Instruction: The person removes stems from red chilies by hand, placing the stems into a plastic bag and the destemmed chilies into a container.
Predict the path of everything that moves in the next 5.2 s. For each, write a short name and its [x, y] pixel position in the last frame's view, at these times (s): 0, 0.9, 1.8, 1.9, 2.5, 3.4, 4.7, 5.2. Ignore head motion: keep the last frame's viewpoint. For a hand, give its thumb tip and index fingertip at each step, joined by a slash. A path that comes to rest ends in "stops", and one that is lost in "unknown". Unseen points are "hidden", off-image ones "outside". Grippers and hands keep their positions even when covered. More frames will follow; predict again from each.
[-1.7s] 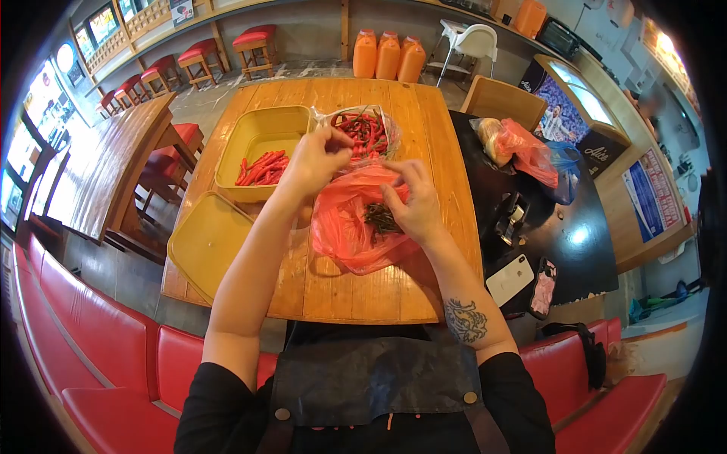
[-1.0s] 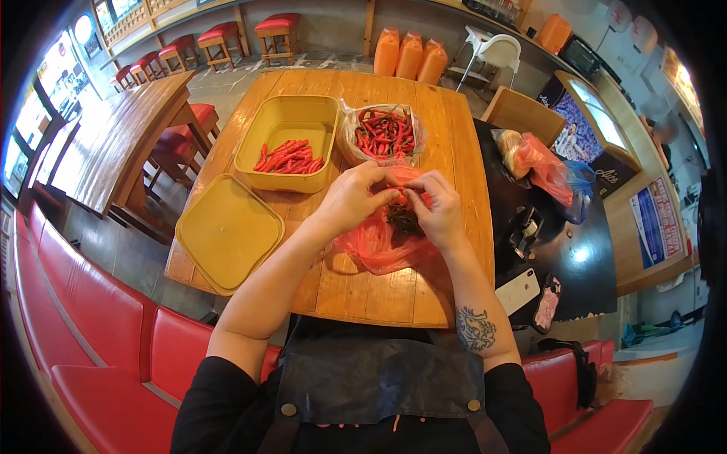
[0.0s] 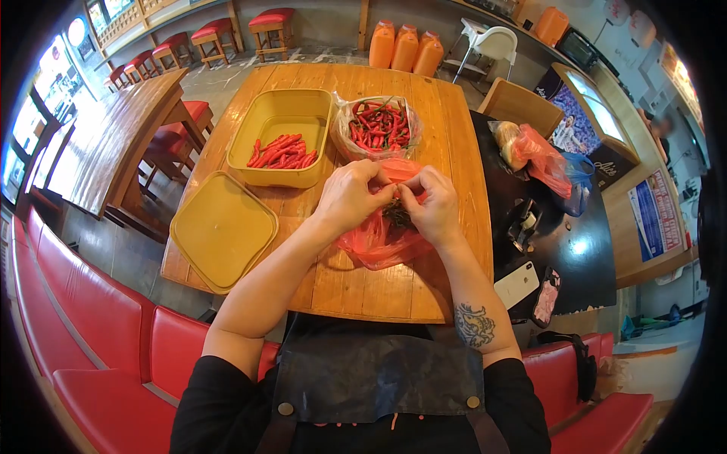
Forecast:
red chili: [390, 186] [306, 131] hidden hidden hidden hidden hidden hidden
red chili: hidden hidden hidden hidden hidden [386, 181] [294, 138] hidden
left hand: [393, 189]/[380, 183] [311, 135]/[309, 125] [367, 143]/[370, 136] [366, 144]/[369, 136] [358, 135]/[362, 133] [383, 187]/[376, 182] [293, 140]/[297, 133] [368, 145]/[371, 141]
right hand: [400, 188]/[411, 191] [404, 190]/[407, 188] [445, 156]/[435, 163] [446, 155]/[437, 162] [441, 157]/[435, 162] [399, 190]/[401, 182] [396, 204]/[396, 202] [394, 206]/[394, 201]

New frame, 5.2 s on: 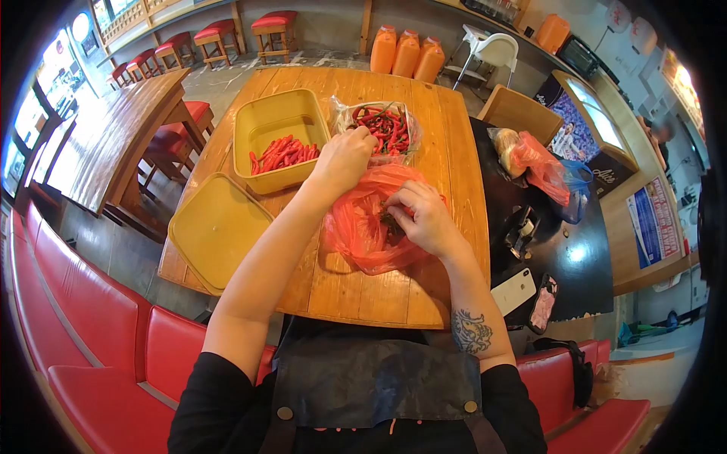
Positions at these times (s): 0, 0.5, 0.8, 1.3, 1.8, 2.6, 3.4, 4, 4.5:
red chili: hidden hidden [377, 132] [390, 176] [386, 178] [395, 186] [399, 188] [397, 185] [393, 195]
left hand: [368, 150]/[371, 146] [373, 159]/[369, 155] [379, 137]/[376, 130] [391, 171]/[387, 165] [387, 158]/[378, 145] [393, 193]/[393, 181] [400, 190]/[389, 183] [393, 188]/[391, 182] [391, 200]/[393, 194]
right hand: [392, 212]/[392, 207] [390, 213]/[392, 208] [392, 208]/[396, 203] [398, 194]/[401, 188] [396, 202]/[394, 196] [407, 193]/[411, 189] [412, 188]/[419, 190] [412, 186]/[413, 184] [405, 199]/[409, 197]

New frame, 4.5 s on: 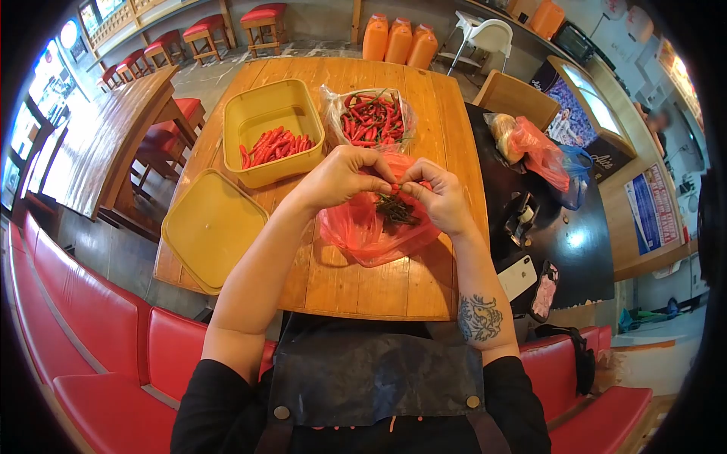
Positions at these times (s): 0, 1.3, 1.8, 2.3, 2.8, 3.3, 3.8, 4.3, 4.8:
red chili: hidden hidden [387, 128] [389, 176] [386, 183] [303, 133] hidden hidden hidden
left hand: [386, 189]/[389, 184] [366, 131]/[359, 130] [390, 129]/[388, 119] [388, 179]/[387, 173] [386, 187]/[387, 183] [317, 136]/[322, 126] [354, 130]/[354, 128] [352, 116]/[350, 103] [374, 182]/[367, 172]
right hand: [401, 188]/[405, 186] [392, 199]/[390, 194] [403, 177]/[407, 166] [403, 177]/[408, 173] [399, 188]/[403, 187] [394, 190]/[396, 189] [385, 201]/[386, 194] [389, 198]/[389, 191] [390, 186]/[392, 170]

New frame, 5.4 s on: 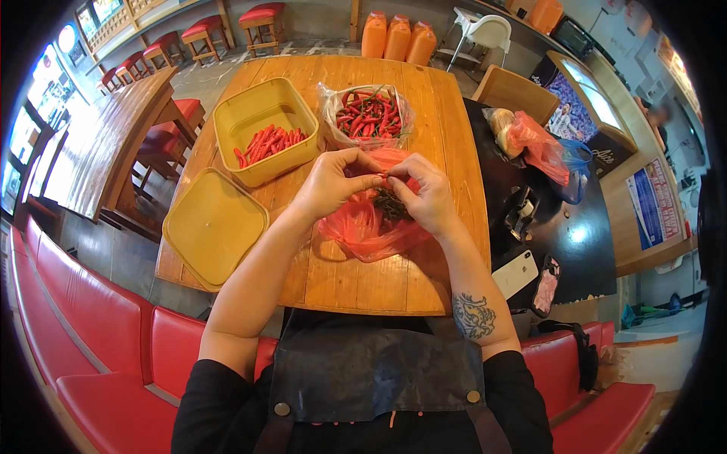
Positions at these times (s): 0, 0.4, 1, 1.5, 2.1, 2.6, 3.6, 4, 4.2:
red chili: hidden hidden hidden hidden hidden [372, 155] [380, 180] stops
left hand: [379, 180]/[376, 173] [380, 182]/[376, 175] [377, 181]/[373, 174] [296, 125]/[295, 111] [351, 110]/[344, 107] [358, 144]/[360, 143] [374, 183]/[377, 172] stops
right hand: [390, 181]/[392, 175] [395, 183]/[398, 181] [395, 182]/[404, 183] [393, 188]/[397, 187] [391, 184]/[390, 177] [391, 175]/[391, 155] [397, 183]/[397, 179] stops

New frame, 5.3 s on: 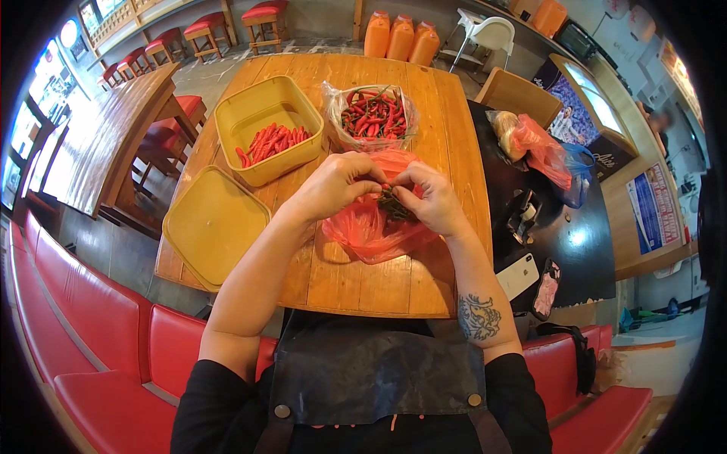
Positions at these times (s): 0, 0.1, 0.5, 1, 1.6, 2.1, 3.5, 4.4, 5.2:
left hand: [379, 193]/[382, 183] [382, 185]/[381, 177] [390, 182]/[385, 174] [382, 193]/[385, 183] [380, 187]/[381, 177] [385, 181]/[382, 174] [379, 182]/[372, 186] [379, 186]/[374, 186] [379, 190]/[375, 187]
right hand: [396, 194]/[397, 190] [396, 188]/[396, 183] [400, 180]/[403, 178] [398, 193]/[401, 190] [398, 188]/[399, 184] [404, 181]/[404, 178] [393, 190]/[398, 189] stops

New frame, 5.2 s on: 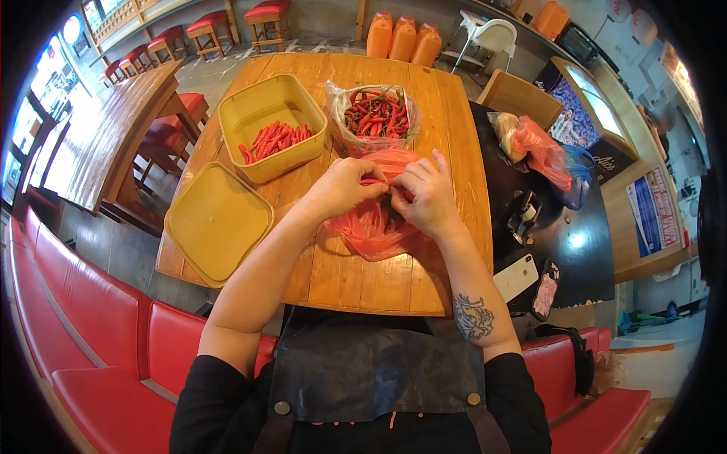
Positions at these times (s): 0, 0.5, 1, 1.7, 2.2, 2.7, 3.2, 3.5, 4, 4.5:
red chili: [374, 182] [378, 183] [381, 178] [374, 175] [377, 182] [305, 136] hidden hidden hidden hidden
left hand: [381, 188]/[378, 185] [383, 188]/[383, 181] [382, 186]/[382, 177] [385, 181]/[381, 176] [386, 187]/[382, 180] [325, 141]/[328, 131] [364, 121]/[361, 119] [366, 112]/[363, 112] [378, 175]/[377, 166] [380, 188]/[376, 179]
right hand: [394, 191]/[398, 187] [395, 193]/[399, 188] [397, 186]/[399, 183] [397, 184]/[400, 181] [397, 188]/[401, 185] [404, 184]/[407, 183] [396, 187]/[399, 184] [397, 187]/[396, 182] [396, 178]/[395, 163] [392, 186]/[392, 179]

